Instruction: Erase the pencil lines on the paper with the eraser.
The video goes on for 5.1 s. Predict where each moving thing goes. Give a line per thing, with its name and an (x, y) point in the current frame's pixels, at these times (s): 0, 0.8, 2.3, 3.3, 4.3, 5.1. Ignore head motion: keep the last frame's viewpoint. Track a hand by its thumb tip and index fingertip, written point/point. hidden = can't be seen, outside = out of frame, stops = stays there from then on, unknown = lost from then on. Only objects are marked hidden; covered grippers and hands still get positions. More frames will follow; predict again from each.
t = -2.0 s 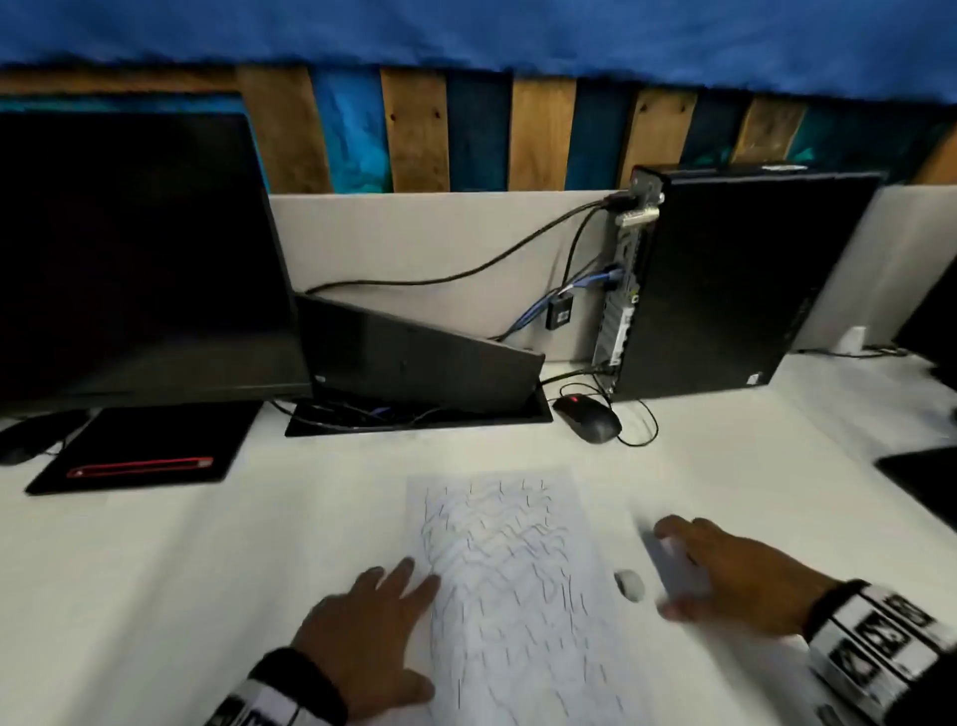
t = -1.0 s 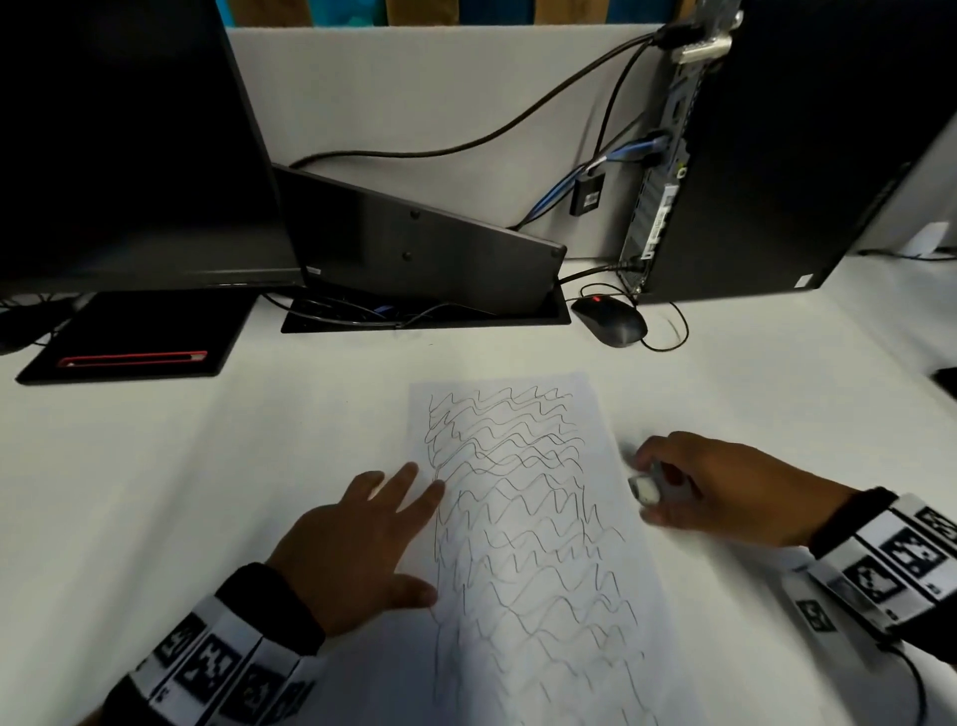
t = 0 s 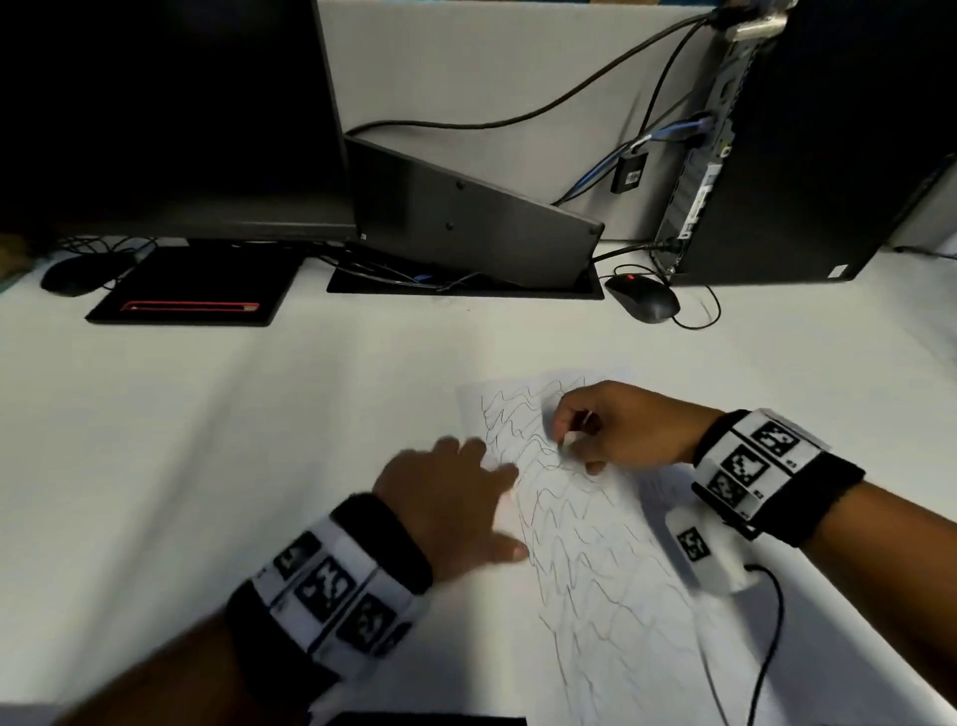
small white eraser: (571, 439) (497, 374) (491, 376) (495, 400) (511, 390) (505, 407)
paper sheet with pencil scribbles: (595, 536) (598, 517) stops
left hand: (529, 541)/(519, 457) (503, 484)/(515, 406) (505, 495)/(529, 409) (504, 500)/(528, 410) (533, 492)/(547, 409) (531, 493)/(544, 409)
right hand: (572, 454)/(561, 446) (497, 384)/(493, 377) (495, 383)/(484, 384) (500, 404)/(497, 404) (509, 394)/(507, 395) (509, 406)/(506, 406)

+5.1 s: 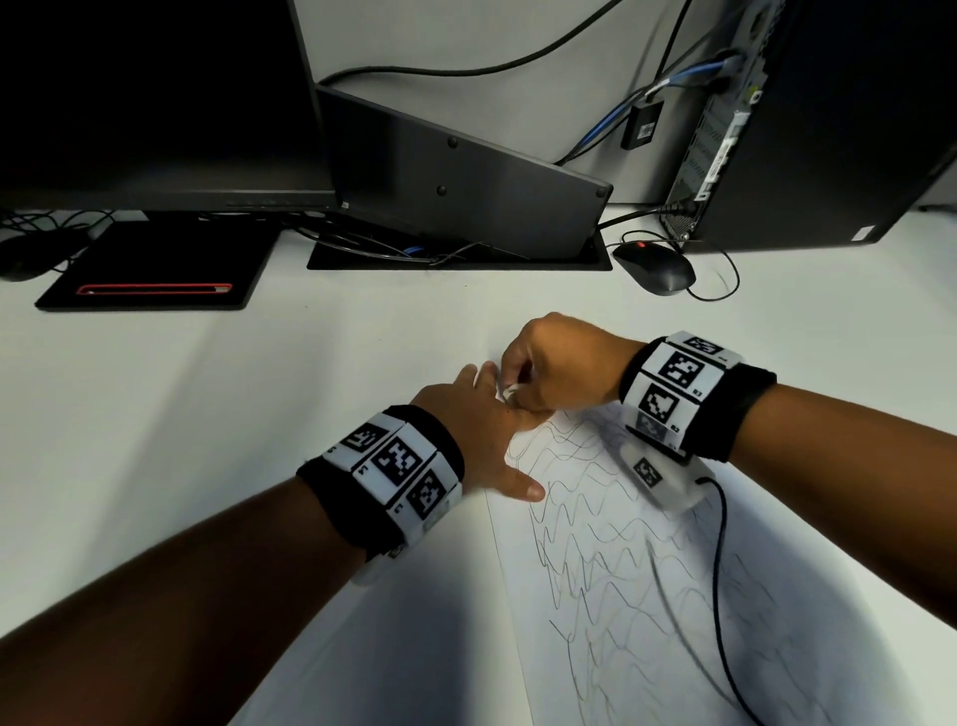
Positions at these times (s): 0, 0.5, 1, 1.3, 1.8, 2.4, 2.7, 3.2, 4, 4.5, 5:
small white eraser: (510, 394) (509, 381) (537, 357) (533, 361) (534, 359) (528, 381) (520, 393) (526, 376) (542, 360) (530, 391) (541, 369)
paper sheet with pencil scribbles: (619, 522) (619, 522) (619, 522) (619, 522) (608, 531) (605, 539) stops
left hand: (543, 488)/(553, 395) (543, 487)/(557, 395) (545, 488)/(556, 395) (544, 487)/(556, 394) (537, 489)/(547, 399) (545, 485)/(562, 403) (545, 485)/(562, 403) (544, 486)/(562, 404) (542, 489)/(563, 401) (553, 502)/(576, 400) (554, 502)/(575, 400)
right hand: (515, 392)/(512, 393) (511, 383)/(514, 384) (534, 371)/(536, 372) (534, 372)/(536, 373) (538, 366)/(536, 370) (533, 385)/(527, 387) (531, 391)/(525, 392) (527, 383)/(521, 385) (546, 364)/(542, 372) (534, 392)/(530, 393) (542, 377)/(536, 377)

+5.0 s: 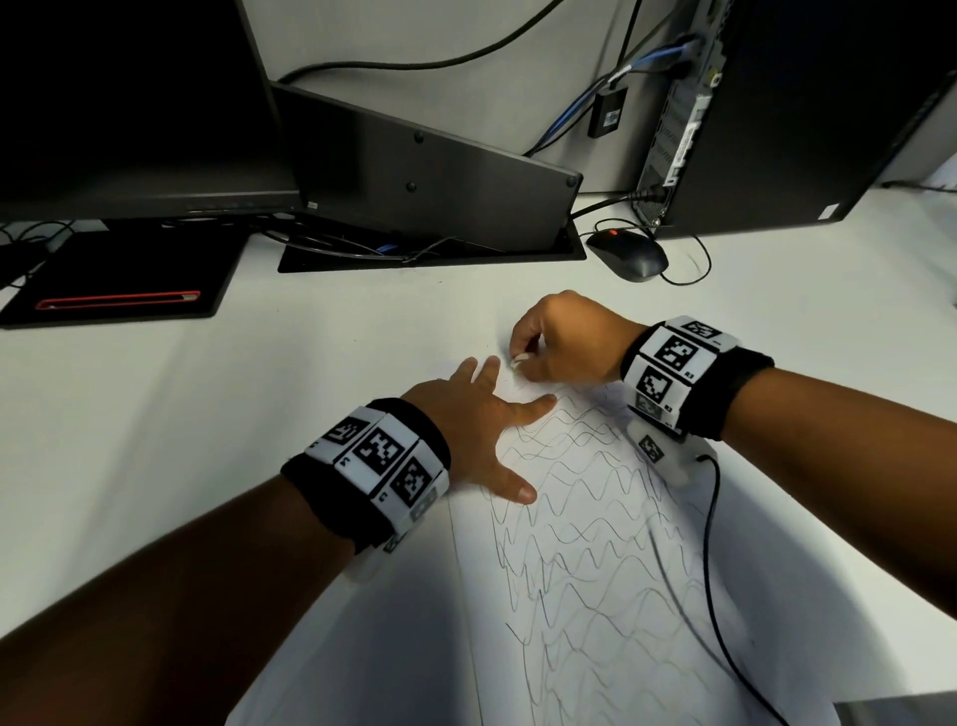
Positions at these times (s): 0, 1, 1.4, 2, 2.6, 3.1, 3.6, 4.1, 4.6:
small white eraser: (517, 361) (520, 383) (533, 354) (517, 383) (527, 381) (518, 382) (531, 357) (525, 357) (517, 384)
paper sheet with pencil scribbles: (574, 521) (574, 521) (574, 521) (574, 521) (574, 521) (574, 521) (557, 527) (543, 533) (533, 529)
right hand: (519, 369)/(514, 370) (525, 386)/(520, 388) (535, 357)/(534, 366) (521, 386)/(519, 389) (530, 382)/(525, 384) (523, 385)/(519, 387) (533, 363)/(533, 369) (526, 361)/(529, 366) (521, 385)/(518, 390)

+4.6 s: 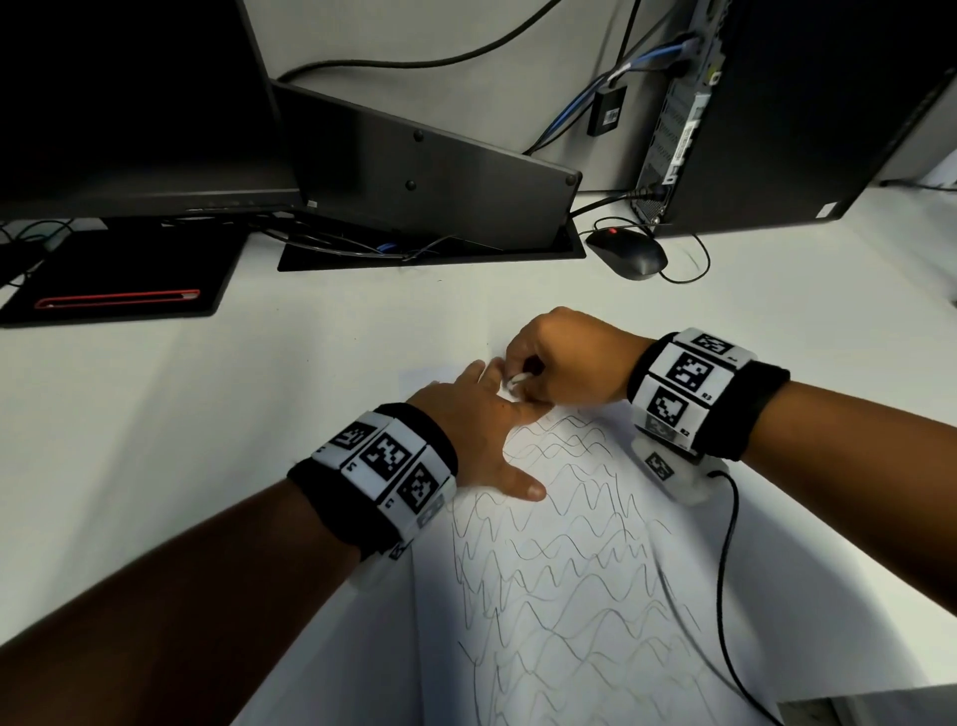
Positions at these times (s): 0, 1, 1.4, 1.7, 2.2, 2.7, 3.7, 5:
small white eraser: (517, 382) (521, 384) (527, 359) (535, 356) (521, 383) (528, 371) (533, 377) (547, 373)
left hand: (544, 489)/(555, 391) (541, 489)/(558, 394) (539, 489)/(558, 393) (536, 491)/(556, 395) (549, 492)/(563, 392) (548, 491)/(565, 394) (546, 495)/(564, 394) (560, 498)/(581, 392)
right hand: (521, 383)/(519, 387) (522, 383)/(524, 387) (525, 371)/(527, 373) (534, 356)/(531, 364) (526, 385)/(518, 387) (535, 378)/(524, 381) (541, 375)/(535, 383) (553, 378)/(546, 379)

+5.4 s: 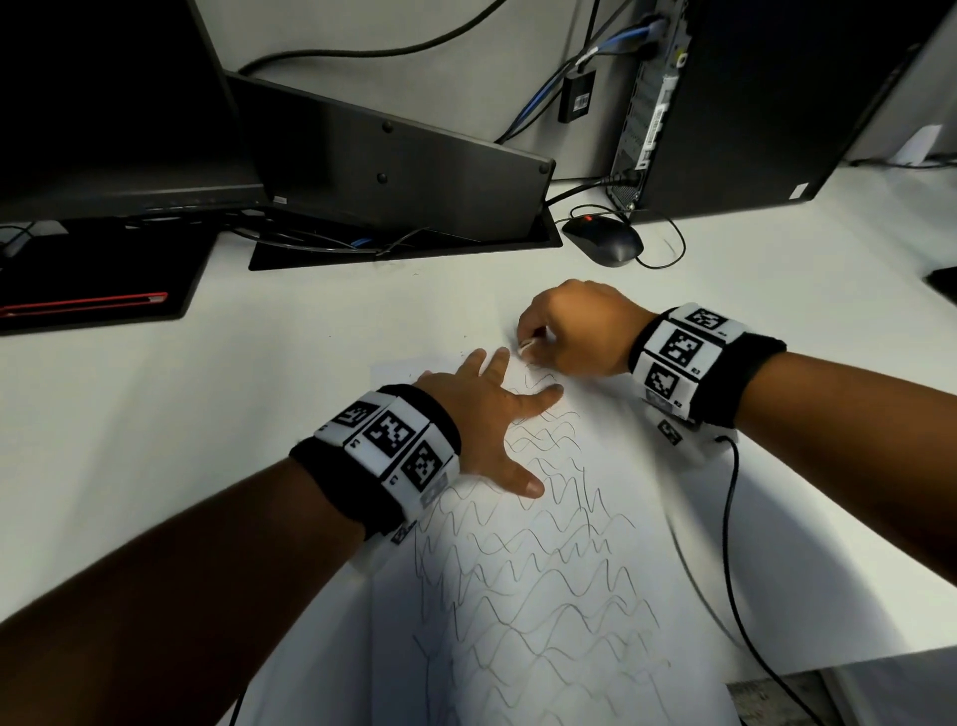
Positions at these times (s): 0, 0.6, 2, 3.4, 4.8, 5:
small white eraser: (526, 347) (521, 346) (538, 327) (530, 367) (538, 372) (542, 373)
paper sheet with pencil scribbles: (504, 513) (504, 513) (484, 522) (477, 517) stops
left hand: (541, 490)/(560, 383) (538, 487)/(557, 381) (527, 495)/(551, 394) (551, 472)/(563, 386) (559, 460)/(576, 384) (560, 461)/(576, 384)
right hand: (527, 356)/(520, 359) (527, 352)/(525, 354) (543, 330)/(539, 332) (532, 371)/(527, 375) (540, 373)/(536, 376) (549, 372)/(542, 376)

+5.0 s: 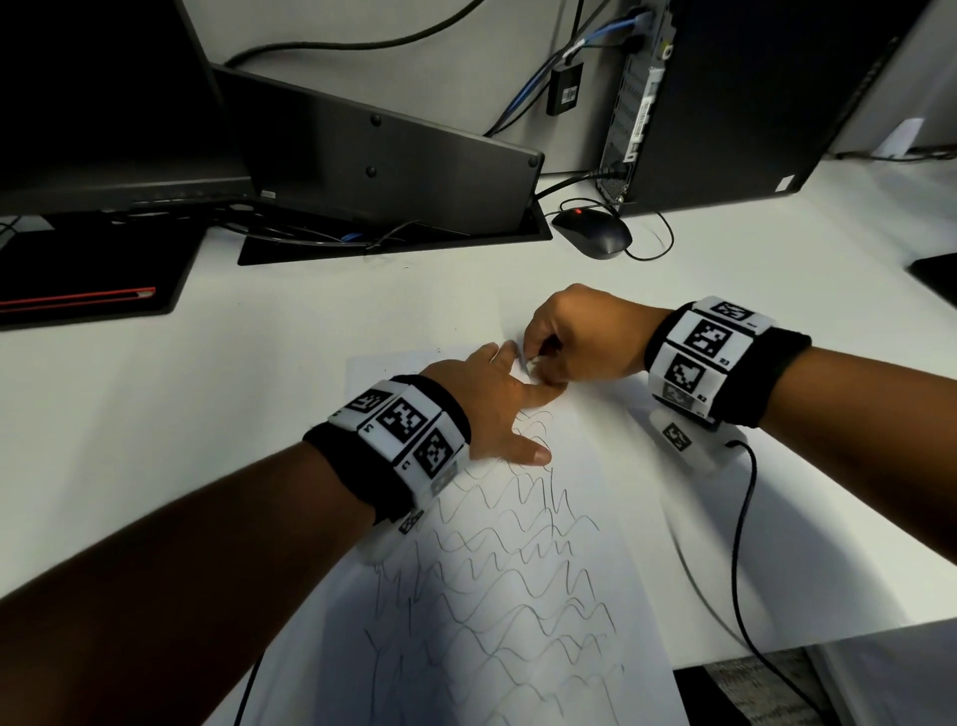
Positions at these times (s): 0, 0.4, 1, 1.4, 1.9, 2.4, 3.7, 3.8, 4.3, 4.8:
small white eraser: (532, 364) (541, 346) (536, 324) (531, 343) (529, 362) (533, 362) (515, 362) (514, 363) (514, 370) (523, 354)
left hand: (550, 449)/(566, 374) (551, 450)/(568, 376) (553, 448)/(571, 372) (547, 451)/(559, 374) (548, 454)/(563, 380) (540, 440)/(560, 376) (518, 445)/(541, 379) stops
right hand: (539, 362)/(532, 366) (547, 359)/(542, 362) (539, 334)/(542, 339) (537, 348)/(535, 350) (535, 367)/(530, 372) (543, 360)/(531, 364) (521, 370)/(514, 372) (518, 370)/(511, 373) (518, 371)/(512, 374) (525, 360)/(519, 364)

